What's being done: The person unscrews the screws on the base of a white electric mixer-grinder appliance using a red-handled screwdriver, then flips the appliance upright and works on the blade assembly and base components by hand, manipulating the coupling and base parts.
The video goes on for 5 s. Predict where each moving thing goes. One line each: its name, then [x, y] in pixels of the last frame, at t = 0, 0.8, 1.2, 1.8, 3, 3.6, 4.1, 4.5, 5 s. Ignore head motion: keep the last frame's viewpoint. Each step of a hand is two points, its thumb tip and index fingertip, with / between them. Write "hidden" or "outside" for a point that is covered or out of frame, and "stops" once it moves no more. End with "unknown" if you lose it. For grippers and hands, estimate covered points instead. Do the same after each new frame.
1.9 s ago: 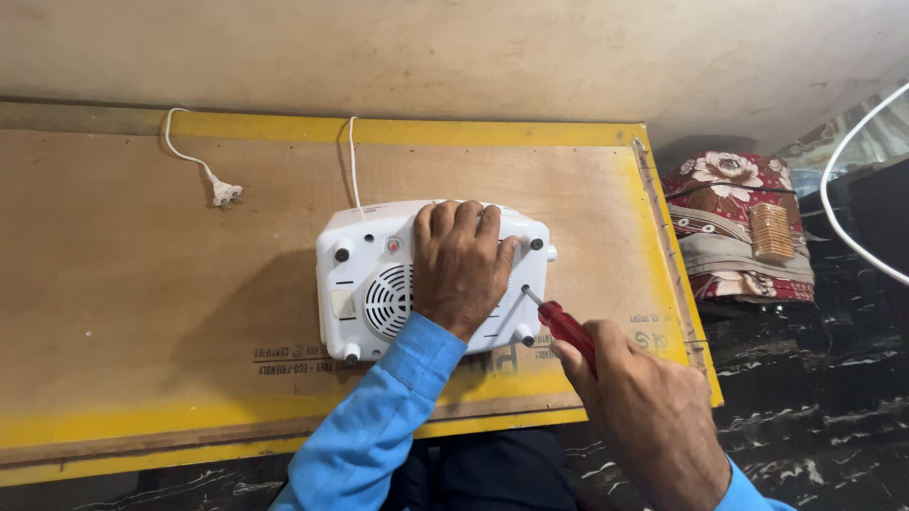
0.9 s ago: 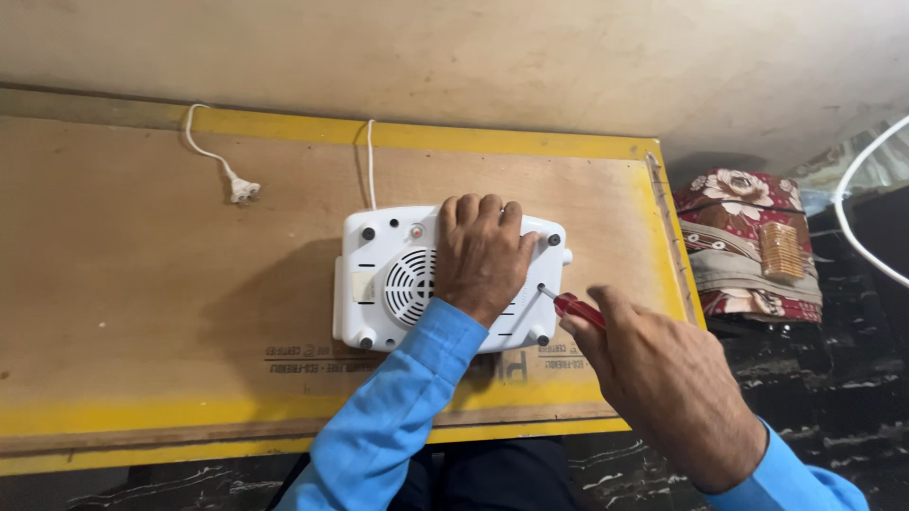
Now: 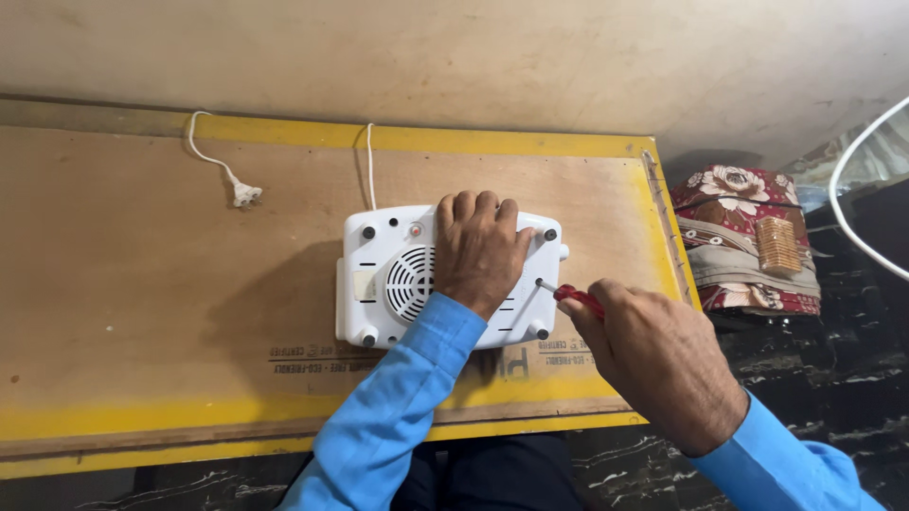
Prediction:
red-handled screwdriver: [570, 297] [568, 301] [560, 301] [568, 297] [561, 306] [560, 305] [559, 304] [552, 306] [543, 304]
left hand: [534, 231]/[508, 218] [535, 237]/[508, 221] [539, 231]/[509, 216] [538, 231]/[508, 215] [532, 235]/[504, 218] [530, 235]/[504, 218] [528, 235]/[500, 219] [523, 235]/[496, 218] [512, 233]/[488, 215]
right hand: [564, 314]/[603, 314] [564, 323]/[604, 324] [586, 352]/[574, 302] [569, 330]/[600, 306] [579, 353]/[588, 316] [574, 354]/[588, 319] [579, 358]/[581, 314] [583, 351]/[569, 307] [568, 359]/[556, 307]

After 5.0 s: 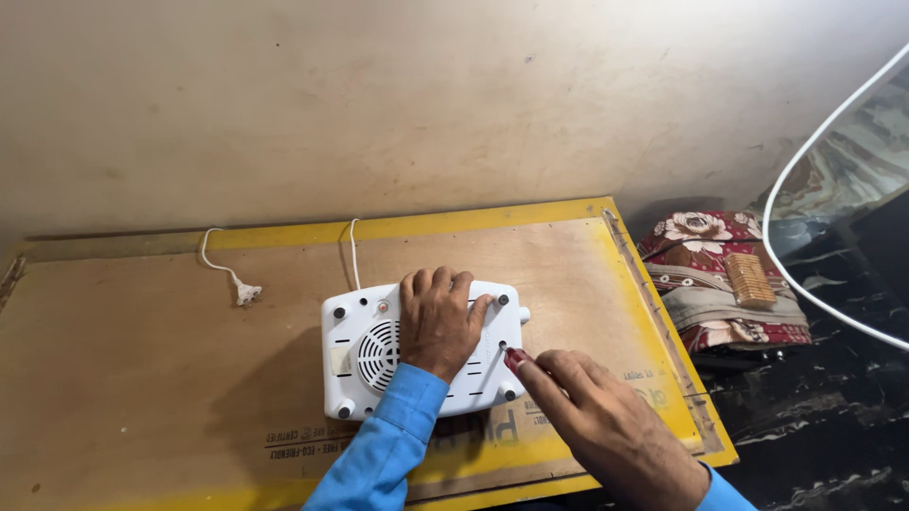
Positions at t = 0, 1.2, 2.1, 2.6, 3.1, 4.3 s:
red-handled screwdriver: [517, 361] [518, 362] [641, 359] [595, 333] [574, 337] [580, 331]
left hand: [490, 298]/[467, 284] [485, 298]/[462, 284] [489, 300]/[466, 286] [485, 302]/[462, 285] [485, 302]/[461, 282] [338, 354]/[307, 322]
right hand: [549, 413]/[528, 361] [524, 405]/[525, 358] [685, 375]/[698, 365] [608, 353]/[626, 346] [589, 365]/[604, 353] [504, 350]/[523, 298]

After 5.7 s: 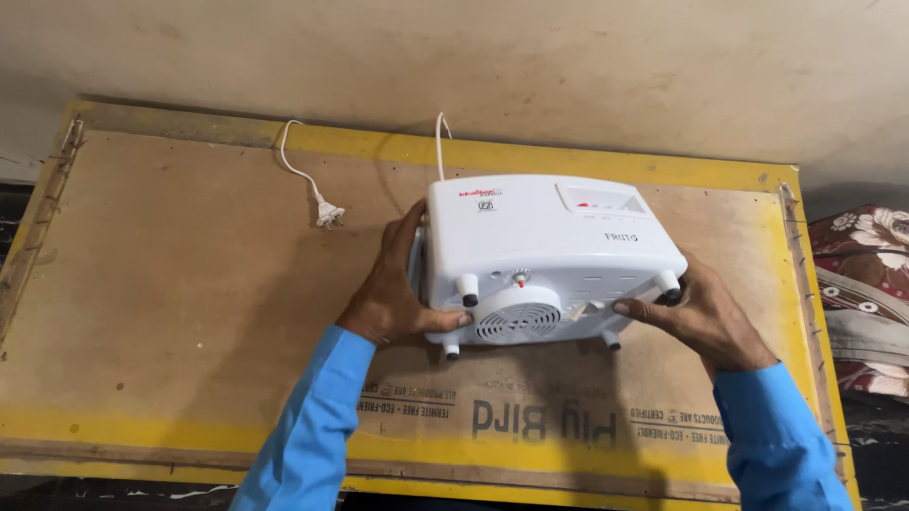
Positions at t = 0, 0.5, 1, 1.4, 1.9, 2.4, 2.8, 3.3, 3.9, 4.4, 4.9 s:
white mixer-grinder base: [551, 255] [540, 211] [544, 219] [546, 238] [540, 272] [534, 279] [529, 282] [530, 294] [525, 308] [520, 322] [521, 322]
left hand: [462, 328]/[424, 202] [453, 286]/[419, 159] [448, 305]/[418, 166] [452, 304]/[421, 175] [455, 291]/[423, 203] [431, 305]/[414, 224] [413, 321]/[415, 264] [417, 277]/[430, 295] [385, 285]/[406, 280] [394, 327]/[399, 323] [399, 336]/[403, 319]
right hand: [620, 308]/[624, 255] [601, 276]/[617, 213] [599, 290]/[621, 231] [647, 305]/[633, 235] [642, 289]/[625, 252] [631, 299]/[639, 246] [625, 309]/[625, 257] [620, 313]/[616, 268] [603, 353]/[614, 296] [588, 379]/[608, 321] [586, 382]/[612, 320]

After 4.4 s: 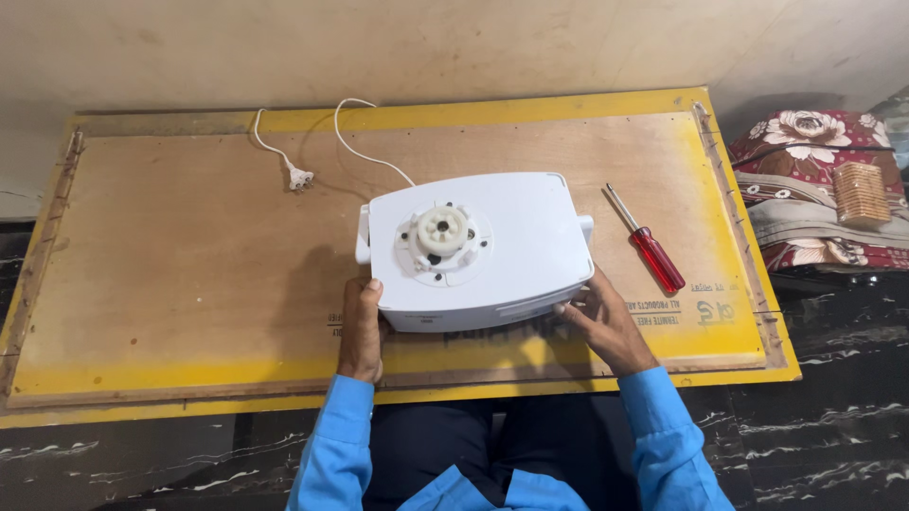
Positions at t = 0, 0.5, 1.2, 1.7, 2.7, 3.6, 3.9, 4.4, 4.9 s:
white mixer-grinder base: [477, 250] [479, 251] [482, 220] [484, 208] [480, 201] stops
left hand: [374, 283]/[382, 286] [380, 291]/[386, 282] [384, 247]/[391, 248] [388, 231]/[396, 232] [462, 260]/[469, 226] [473, 253]/[471, 211] stops
right hand: [557, 309]/[571, 256] [557, 313]/[575, 256] [553, 286]/[572, 232] [554, 271]/[570, 219] [518, 299]/[551, 255] [499, 284]/[527, 225] [496, 283]/[524, 224] [507, 283]/[524, 227] [498, 288]/[517, 242]

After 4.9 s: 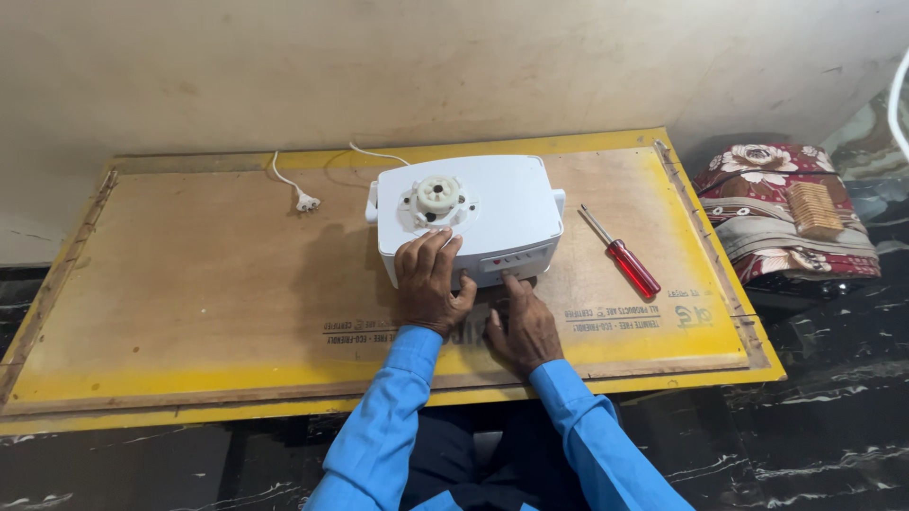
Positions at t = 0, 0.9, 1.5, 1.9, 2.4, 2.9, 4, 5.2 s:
left hand: [464, 274]/[462, 233] [470, 267]/[461, 233] [471, 267]/[461, 232] [469, 267]/[459, 232] [468, 268]/[461, 232] [468, 268]/[461, 232] [398, 232]/[395, 205] [396, 233]/[384, 206]
right hand: [490, 313]/[505, 265] [486, 316]/[501, 259] [485, 316]/[501, 257] [484, 315]/[501, 255] [484, 317]/[501, 254] [483, 316]/[501, 253] [490, 319]/[507, 256] [522, 293]/[547, 264]

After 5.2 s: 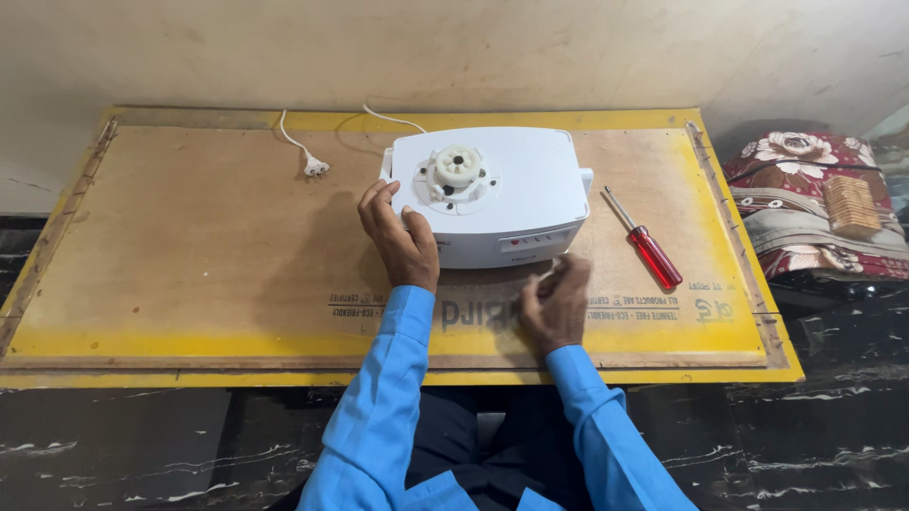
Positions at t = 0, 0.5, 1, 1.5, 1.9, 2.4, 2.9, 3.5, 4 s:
left hand: [408, 206]/[397, 176] [405, 200]/[374, 164] [405, 199]/[374, 162] [409, 199]/[375, 165] [408, 198]/[383, 166] stops
right hand: [533, 275]/[561, 247] [539, 270]/[578, 221] [540, 270]/[574, 226] [524, 282]/[547, 258] [517, 288]/[549, 236] [514, 287]/[549, 232] [518, 283]/[546, 229] [511, 288]/[529, 263] [501, 302]/[509, 292]

